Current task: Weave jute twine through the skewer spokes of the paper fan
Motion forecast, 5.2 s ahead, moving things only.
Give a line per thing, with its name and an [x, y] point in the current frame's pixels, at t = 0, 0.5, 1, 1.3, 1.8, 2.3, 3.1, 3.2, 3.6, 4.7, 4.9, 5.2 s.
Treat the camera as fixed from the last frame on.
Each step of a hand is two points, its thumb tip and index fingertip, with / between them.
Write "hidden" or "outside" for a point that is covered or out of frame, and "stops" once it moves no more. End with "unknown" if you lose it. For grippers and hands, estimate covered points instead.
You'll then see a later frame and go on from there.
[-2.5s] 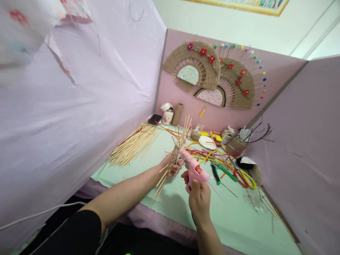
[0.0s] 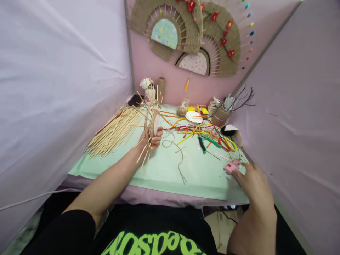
pink hot glue gun: [234, 168] [236, 175] stops
strand of jute twine: [180, 156] [180, 156] [180, 156] [180, 156] [168, 137] [166, 138] [167, 137] [167, 138] [168, 138] [168, 140] [169, 140] [171, 138]
right hand: [231, 166]/[235, 163] [185, 148]/[183, 150] unknown

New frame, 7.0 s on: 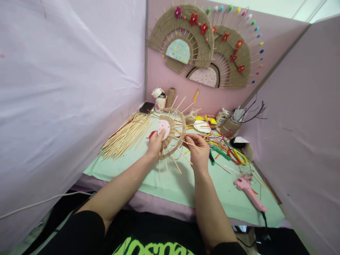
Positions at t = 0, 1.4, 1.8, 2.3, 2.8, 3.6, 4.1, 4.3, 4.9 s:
strand of jute twine: [184, 147] [183, 148] [188, 143] [191, 141] [184, 141] [184, 141] [184, 141] [186, 139] [192, 135]
left hand: [167, 128]/[165, 134] [167, 128]/[165, 134] [171, 130]/[167, 136] [171, 134]/[168, 138] [171, 135]/[170, 138] [171, 135]/[171, 139] [171, 135]/[170, 138] [170, 135]/[169, 138] [165, 127]/[162, 132]
right hand: [188, 137]/[186, 135] [186, 138]/[185, 137] [193, 141]/[194, 140] [200, 142]/[194, 137] [190, 140]/[188, 141] [188, 140]/[188, 143] [189, 141]/[188, 142] [190, 143]/[187, 137] [211, 134]/[209, 133]

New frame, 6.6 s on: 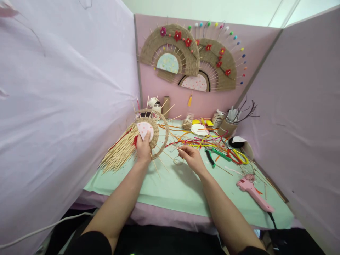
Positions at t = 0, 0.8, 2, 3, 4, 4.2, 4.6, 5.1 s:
paper fan with skewer spokes: [154, 132] [158, 133] [145, 128] [147, 132] [151, 132] [150, 132] [148, 132] [144, 131]
right hand: [180, 150]/[178, 150] [176, 154]/[170, 146] [187, 147]/[189, 149] [171, 162]/[167, 160] [176, 159]/[173, 159] [182, 156]/[181, 157] [185, 157]/[185, 155] [183, 167]/[182, 164]

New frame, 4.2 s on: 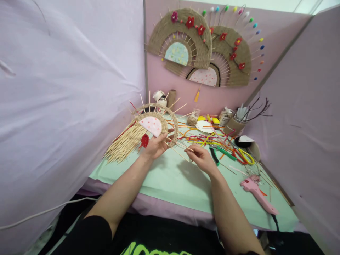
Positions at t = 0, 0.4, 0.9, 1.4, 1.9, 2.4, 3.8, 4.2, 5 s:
paper fan with skewer spokes: [156, 125] [153, 125] [150, 124] [159, 128] [168, 131] [164, 130] [173, 134] stops
strand of jute twine: [182, 148] [184, 149] [182, 150] [175, 153] [186, 153] [186, 149] [192, 150] [193, 149] [198, 146]
left hand: [169, 133]/[172, 130] [169, 133]/[169, 129] [169, 132]/[169, 128] [172, 135]/[175, 134] [179, 142]/[181, 140] [175, 141]/[177, 140] [178, 151]/[184, 143] [175, 148]/[182, 141] [175, 149]/[182, 143]
right hand: [187, 151]/[185, 153] [190, 153]/[190, 150] [187, 162]/[186, 160] [173, 164]/[171, 164] [184, 148]/[186, 157] [190, 147]/[192, 154] [193, 148]/[192, 150] [196, 148]/[196, 146] [208, 145]/[208, 146]

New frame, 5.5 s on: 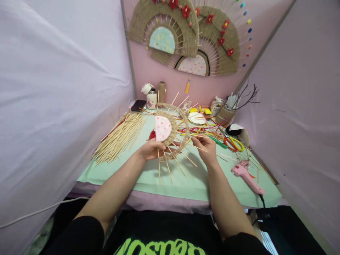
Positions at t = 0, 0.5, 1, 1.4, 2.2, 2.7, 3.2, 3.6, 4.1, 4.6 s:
paper fan with skewer spokes: [169, 130] [166, 128] [164, 128] [166, 129] [170, 133] [172, 136] [173, 134] [173, 135] [162, 129] [158, 134]
strand of jute twine: [190, 137] [189, 137] [192, 133] [195, 133] [195, 138] [196, 138] [197, 137] [195, 138] [186, 142] [186, 142]
left hand: [166, 149]/[177, 141] [163, 146]/[174, 139] [162, 144]/[172, 139] [160, 147]/[172, 140] [160, 153]/[174, 147] [162, 156]/[175, 151] [167, 152]/[175, 143] [167, 140]/[173, 138] [157, 134]/[160, 135] [152, 138]/[156, 139]
right hand: [192, 137]/[192, 139] [193, 137]/[195, 140] [202, 134]/[203, 135] [206, 134]/[205, 134] [197, 137]/[197, 140] [196, 137]/[197, 141] [197, 136]/[197, 140] [196, 137]/[197, 140] [191, 141]/[193, 141] [195, 140]/[195, 139]

